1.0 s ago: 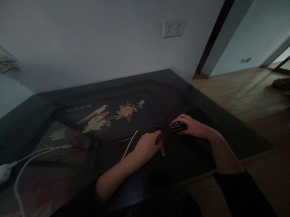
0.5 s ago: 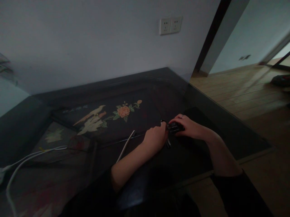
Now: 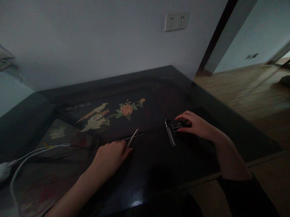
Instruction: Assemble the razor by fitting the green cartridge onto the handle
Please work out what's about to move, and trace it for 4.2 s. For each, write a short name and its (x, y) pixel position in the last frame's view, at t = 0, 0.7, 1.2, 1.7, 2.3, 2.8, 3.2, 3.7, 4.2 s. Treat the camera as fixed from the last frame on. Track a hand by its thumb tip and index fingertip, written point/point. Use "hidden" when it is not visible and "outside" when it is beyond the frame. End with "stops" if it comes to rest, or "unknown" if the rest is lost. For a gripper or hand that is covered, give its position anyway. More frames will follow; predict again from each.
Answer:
long thin white stick: (130, 143) (160, 137) (164, 138) (164, 139) (164, 139) (163, 139) (161, 140) (154, 137) (154, 137)
left hand: (129, 148)/(123, 152) (161, 133)/(157, 138) (164, 133)/(161, 139) (161, 135)/(161, 134) (166, 147)/(169, 141) (166, 147)/(169, 141) (165, 146)/(168, 138) (127, 138)/(129, 143) (134, 177)/(121, 183)
right hand: (177, 129)/(175, 121) (175, 119)/(177, 123) (166, 129)/(168, 130) (166, 129)/(170, 131) (167, 128)/(170, 130) (167, 128)/(171, 130) (167, 126)/(171, 128) (130, 157)/(136, 160) (136, 185)/(144, 184)

